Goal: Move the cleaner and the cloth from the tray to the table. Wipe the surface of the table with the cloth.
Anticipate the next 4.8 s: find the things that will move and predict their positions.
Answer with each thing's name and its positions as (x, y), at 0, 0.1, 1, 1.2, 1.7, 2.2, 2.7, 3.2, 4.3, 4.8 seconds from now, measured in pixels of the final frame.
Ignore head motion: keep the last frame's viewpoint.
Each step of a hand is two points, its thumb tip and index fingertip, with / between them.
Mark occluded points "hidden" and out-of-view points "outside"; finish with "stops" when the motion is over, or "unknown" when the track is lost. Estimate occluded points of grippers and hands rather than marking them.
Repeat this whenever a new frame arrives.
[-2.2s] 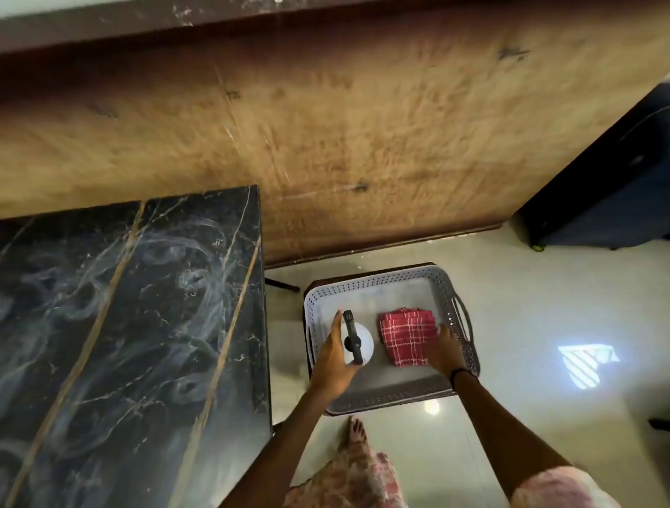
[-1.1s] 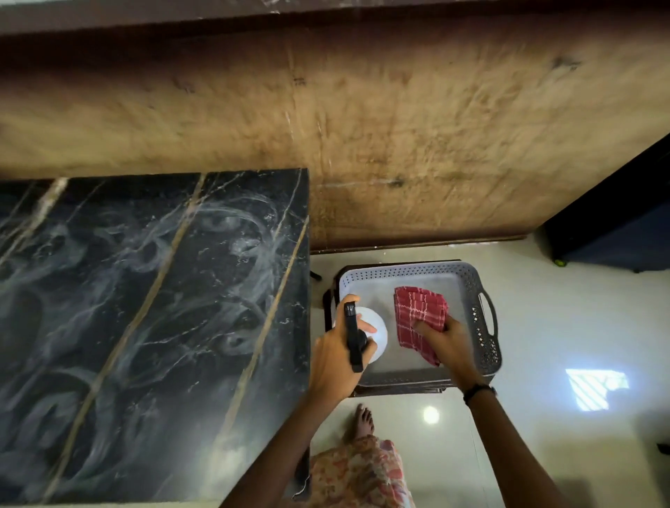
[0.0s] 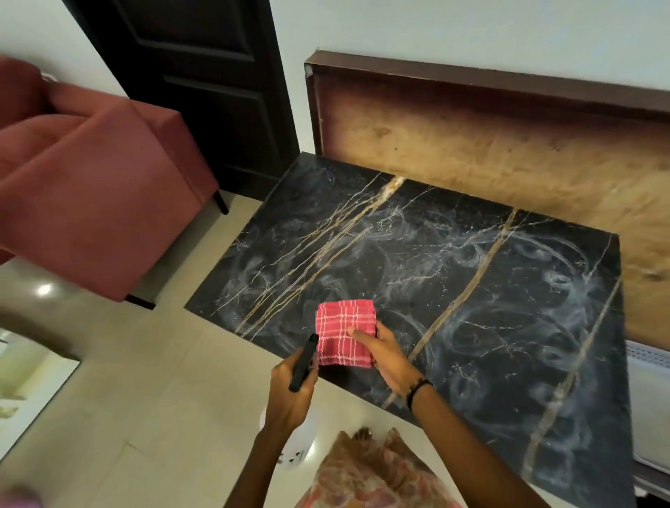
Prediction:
white spray bottle with black nozzle: (293, 419) (293, 418) (299, 406) (302, 404) (291, 412) (310, 415) (301, 400) (280, 392) (161, 329) (155, 321)
red checked cloth: (345, 333) (343, 331) (344, 330) (344, 330) (344, 330) (344, 330) (344, 330) (344, 330) (235, 304) (235, 309)
left hand: (316, 365)/(319, 367) (320, 362)/(320, 363) (338, 359)/(335, 364) (341, 354)/(336, 356) (325, 361)/(321, 367) (352, 370)/(347, 369) (345, 349)/(340, 352) (323, 351)/(316, 355) (184, 288)/(185, 297) (179, 284)/(181, 286)
right hand: (349, 334)/(351, 322) (349, 338)/(353, 323) (394, 371)/(388, 362) (396, 370)/(391, 362) (396, 369)/(389, 362) (396, 369)/(390, 362) (395, 365)/(388, 358) (373, 347)/(375, 336) (226, 318)/(233, 306) (231, 286)/(236, 280)

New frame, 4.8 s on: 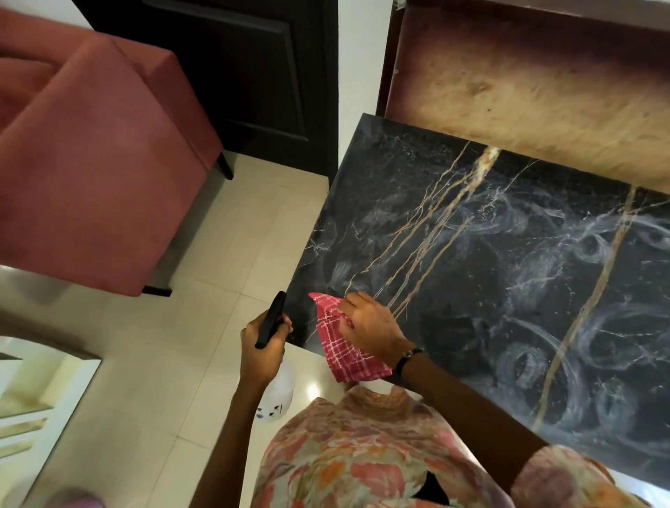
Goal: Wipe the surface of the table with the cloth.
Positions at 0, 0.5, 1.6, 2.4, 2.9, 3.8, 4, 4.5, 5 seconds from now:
white spray bottle with black nozzle: (271, 377) (269, 377) (270, 362) (290, 329) (282, 288) (302, 235) (305, 225) (317, 202) (317, 194)
red checked cloth: (347, 339) (350, 346) (342, 339) (366, 271) (362, 275) (356, 182) (364, 212) (363, 162) (375, 127)
left hand: (283, 321)/(291, 326) (279, 320)/(287, 322) (278, 308)/(286, 312) (306, 277)/(313, 280) (304, 246)/(308, 251) (328, 198)/(329, 205) (332, 189)/(333, 195) (346, 166)/(345, 175) (346, 160)/(345, 169)
right hand: (341, 313)/(338, 301) (350, 383)/(336, 348) (344, 368)/(327, 343) (360, 296)/(352, 273) (353, 299)/(344, 273) (335, 197)/(342, 181) (352, 230)/(350, 207) (347, 178)/(349, 163) (356, 139)/(365, 123)

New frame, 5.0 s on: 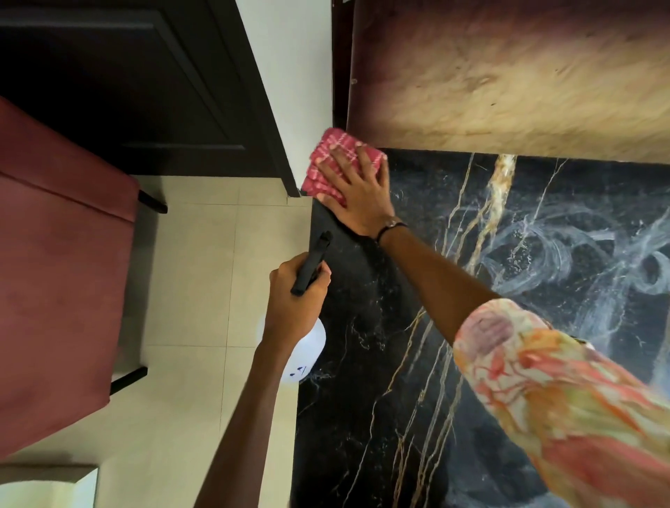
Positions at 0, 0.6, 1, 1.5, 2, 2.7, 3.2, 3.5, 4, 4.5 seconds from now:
white spray bottle with black nozzle: (298, 337) (313, 330) (360, 332) (414, 337) (438, 349) (444, 399) (439, 433) (434, 451) (442, 492) outside
red checked cloth: (341, 168) (365, 177) (455, 162) (514, 176) (565, 208) (556, 231) (532, 270) (435, 309) (468, 293) (522, 314)
left hand: (324, 266)/(325, 276) (339, 260)/(340, 270) (386, 260)/(387, 270) (439, 267)/(441, 277) (459, 277)/(460, 288) (463, 327)/(466, 334) (455, 354)/(463, 358) (450, 369)/(455, 379) (451, 401)/(461, 408) (488, 457)/(478, 455)
right hand: (321, 196)/(326, 162) (348, 205)/(349, 172) (428, 184)/(436, 152) (489, 199)/(497, 167) (542, 235)/(541, 203) (524, 258)/(528, 221) (513, 298)/(508, 262) (431, 349)/(415, 317) (451, 327)/(442, 293) (508, 349)/(497, 314)

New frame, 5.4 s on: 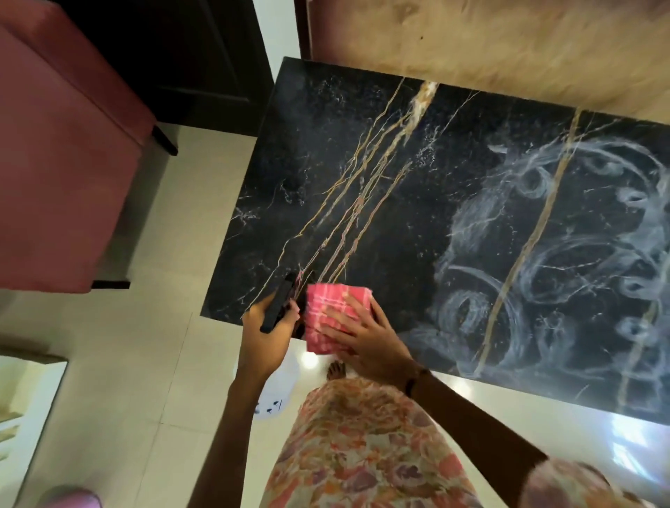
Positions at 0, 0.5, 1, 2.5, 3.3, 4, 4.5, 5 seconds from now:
white spray bottle with black nozzle: (269, 372) (254, 396) (316, 390) (438, 349) (416, 280) (430, 217) (432, 184) (431, 175)
red checked cloth: (338, 318) (332, 308) (407, 293) (535, 298) (506, 198) (484, 158) (519, 118) (521, 102)
left hand: (293, 306)/(299, 309) (283, 326)/(289, 331) (346, 321)/(350, 329) (460, 289)/(465, 297) (442, 229)/(444, 238) (462, 175)/(458, 185) (464, 139)/(459, 152) (461, 130)/(457, 142)
right hand: (334, 348)/(322, 323) (324, 339)/(316, 310) (394, 323)/(390, 295) (535, 324)/(520, 296) (488, 223)/(485, 201) (471, 183)/(466, 162) (479, 124)/(499, 98) (487, 105)/(507, 80)

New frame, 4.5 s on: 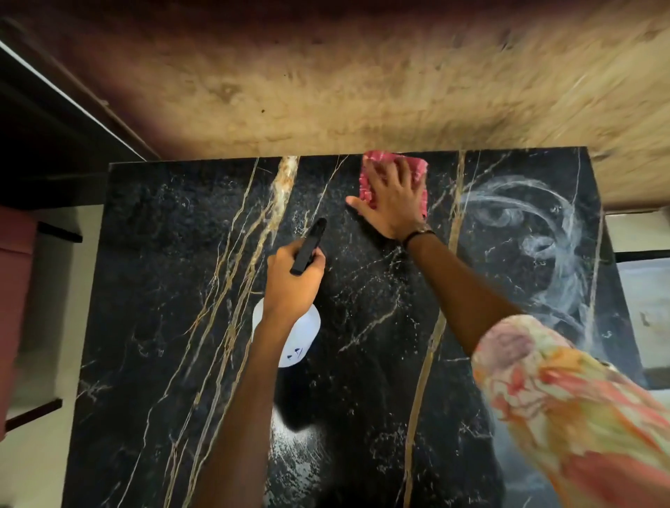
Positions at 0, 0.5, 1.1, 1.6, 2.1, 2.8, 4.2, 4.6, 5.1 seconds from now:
white spray bottle with black nozzle: (291, 319) (287, 309) (310, 311) (392, 309) (421, 324) (456, 412) outside outside outside
red checked cloth: (394, 184) (392, 164) (457, 167) (506, 180) (515, 222) (541, 269) (496, 453) (565, 445) (655, 498)
left hand: (319, 251)/(319, 265) (312, 243)/(313, 253) (336, 241)/(337, 254) (414, 238)/(411, 252) (441, 250)/(438, 265) (476, 333)/(480, 347) outside outside outside
right hand: (350, 201)/(368, 163) (355, 176)/(372, 139) (424, 183)/(436, 148) (481, 205)/(482, 169) (500, 258)/(493, 217) (519, 300)/(510, 261) (478, 502)/(462, 453) (531, 477)/(525, 426) outside/(629, 476)

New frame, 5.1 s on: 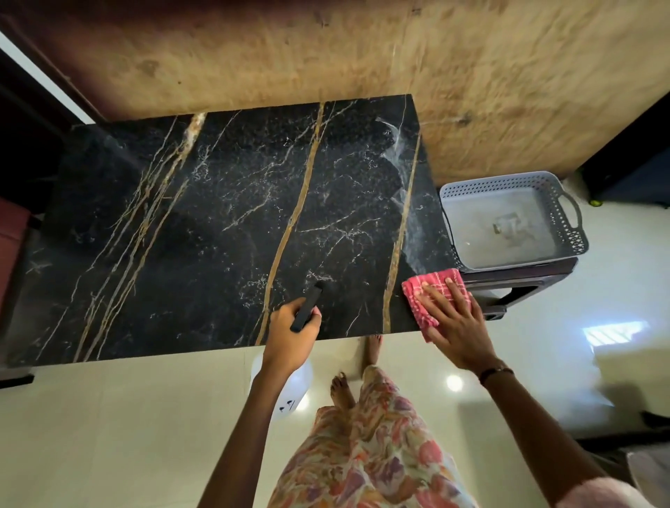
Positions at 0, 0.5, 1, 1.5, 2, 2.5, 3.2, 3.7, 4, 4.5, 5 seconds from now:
white spray bottle with black nozzle: (285, 371) (314, 335) (342, 277) (355, 218) (357, 184) (352, 163) (283, 170) (139, 190) (86, 198) (75, 198) (69, 197)
red checked cloth: (438, 301) (441, 293) (420, 254) (401, 199) (389, 147) (379, 107) (355, 103) (211, 117) (133, 123) (89, 135) (82, 127)
left hand: (319, 309)/(322, 317) (348, 278)/(349, 289) (368, 226)/(366, 240) (379, 182)/(383, 185) (377, 146)/(377, 156) (371, 124)/(370, 134) (297, 129)/(298, 139) (152, 146)/(154, 158) (96, 153)/(100, 164) (87, 159)/(93, 164) (78, 157)/(86, 169)
right hand: (426, 323)/(423, 291) (430, 321)/(422, 288) (415, 285)/(401, 257) (394, 225)/(382, 199) (382, 170)/(373, 151) (368, 125)/(361, 109) (332, 107)/(337, 91) (186, 122)/(192, 106) (108, 129)/(110, 114) (94, 159)/(71, 148) (57, 136)/(66, 120)

